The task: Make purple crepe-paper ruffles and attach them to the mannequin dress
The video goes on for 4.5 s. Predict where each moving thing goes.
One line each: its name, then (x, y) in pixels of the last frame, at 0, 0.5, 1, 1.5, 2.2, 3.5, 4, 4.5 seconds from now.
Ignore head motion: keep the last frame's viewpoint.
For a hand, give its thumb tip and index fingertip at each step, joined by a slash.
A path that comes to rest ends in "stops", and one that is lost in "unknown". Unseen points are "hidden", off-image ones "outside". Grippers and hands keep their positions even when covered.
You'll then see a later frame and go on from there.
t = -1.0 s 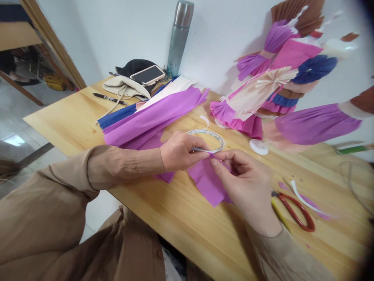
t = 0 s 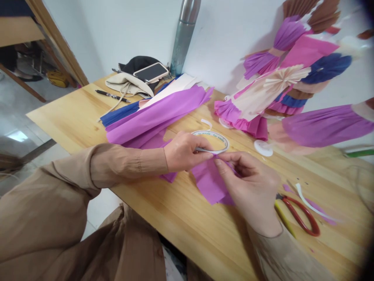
right hand: (215, 160)/(214, 162) (215, 159)/(219, 162) (214, 159)/(224, 162) (218, 159)/(222, 165) (217, 160)/(222, 167) (219, 163)/(217, 166) stops

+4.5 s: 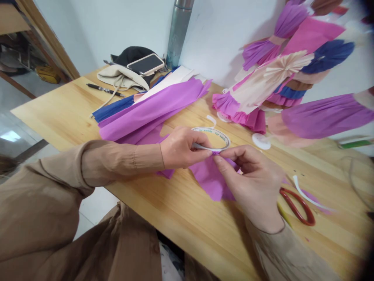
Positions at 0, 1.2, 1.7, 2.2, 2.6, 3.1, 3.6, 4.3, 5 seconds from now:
white double-sided tape roll: (210, 139) (210, 141) (209, 143) (209, 145) (209, 144) (210, 143) (210, 143) (210, 144) (210, 146)
left hand: (214, 152)/(210, 158) (210, 150)/(206, 152) (211, 153)/(204, 156) (212, 156)/(206, 158) (210, 156)/(206, 160) (213, 155)/(206, 155) (213, 157)/(207, 157) (213, 155)/(206, 157) (208, 158)/(203, 161)
right hand: (216, 156)/(217, 159) (225, 154)/(231, 158) (218, 157)/(219, 163) (218, 156)/(218, 161) (215, 156)/(223, 163) (220, 157)/(223, 161) (220, 157)/(220, 162) (216, 157)/(221, 158) (214, 158)/(223, 156)

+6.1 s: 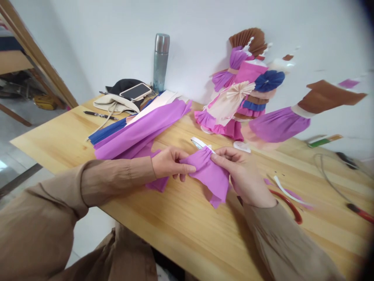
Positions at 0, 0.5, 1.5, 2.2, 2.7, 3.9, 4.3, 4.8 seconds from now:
purple crepe-paper strip: (210, 172) (207, 172) (197, 185) (201, 179) (202, 185) (204, 184) (206, 186) (204, 181)
white double-sided tape roll: (202, 145) (203, 144) hidden (192, 152) stops
left hand: (203, 175)/(192, 174) (191, 177)/(190, 176) unknown
right hand: (209, 154)/(213, 159) (209, 154)/(213, 159) (199, 173)/(191, 161) (200, 164)/(204, 163) (202, 170)/(200, 173) (201, 168)/(204, 173) (200, 168)/(208, 174) (204, 167)/(204, 171)

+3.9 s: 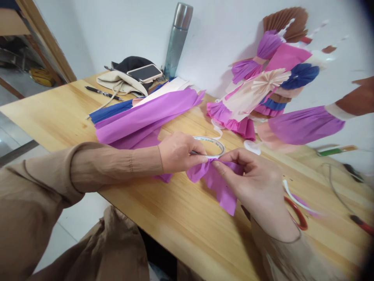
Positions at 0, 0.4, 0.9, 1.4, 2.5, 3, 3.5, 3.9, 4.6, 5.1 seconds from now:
right hand: (214, 161)/(217, 167) (213, 161)/(221, 169) (218, 160)/(218, 165) (217, 161)/(218, 167) (216, 160)/(223, 168) (216, 160)/(226, 168) (219, 163)/(217, 167) (219, 162)/(216, 168) (218, 158)/(227, 165) (218, 159)/(233, 167)

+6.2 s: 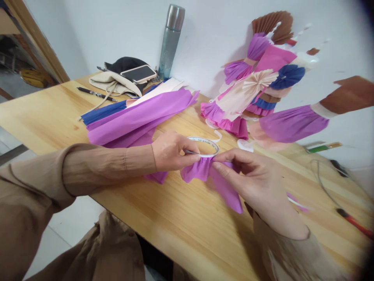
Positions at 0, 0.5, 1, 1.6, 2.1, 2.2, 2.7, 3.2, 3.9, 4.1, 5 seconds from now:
purple crepe-paper strip: (213, 174) (212, 173) (206, 173) (201, 180) (200, 177) (200, 178) (200, 179) (207, 177) stops
white double-sided tape roll: (202, 147) (203, 148) (201, 148) (188, 149) (194, 150) (187, 146) (190, 151) (197, 141) stops
left hand: (199, 158)/(197, 162) (200, 158)/(195, 163) (197, 159)/(193, 165) (207, 158)/(186, 160) (209, 138)/(188, 155) (210, 153)/(195, 156) (199, 155)/(188, 161) (202, 154)/(191, 160) (203, 151)/(192, 157) stops
right hand: (214, 162)/(214, 166) (212, 159)/(221, 166) (207, 160)/(223, 165) (206, 162)/(206, 161) (205, 160)/(210, 165) (204, 162)/(209, 165) (205, 160)/(206, 162) (206, 157)/(208, 147) (207, 159)/(209, 165) (209, 158)/(208, 164) (205, 160)/(201, 162)

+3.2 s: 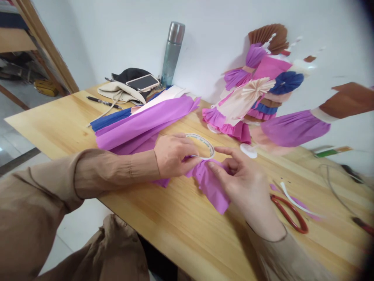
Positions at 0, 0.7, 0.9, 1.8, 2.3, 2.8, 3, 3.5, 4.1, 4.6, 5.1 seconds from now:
left hand: (204, 158)/(193, 164) (205, 155)/(194, 161) (205, 155)/(194, 161) (204, 156)/(196, 161) (206, 155)/(198, 160) (203, 152)/(195, 158) (203, 153)/(194, 159) (206, 156)/(202, 159) (205, 155)/(194, 161) stops
right hand: (209, 161)/(211, 151) (209, 163)/(211, 169) (211, 162)/(211, 168) (207, 164)/(204, 166) (207, 164)/(208, 166) (210, 165)/(207, 167) (210, 166)/(204, 164) (210, 163)/(211, 166) (211, 166)/(206, 165) (213, 165)/(210, 167) (212, 166)/(206, 163)

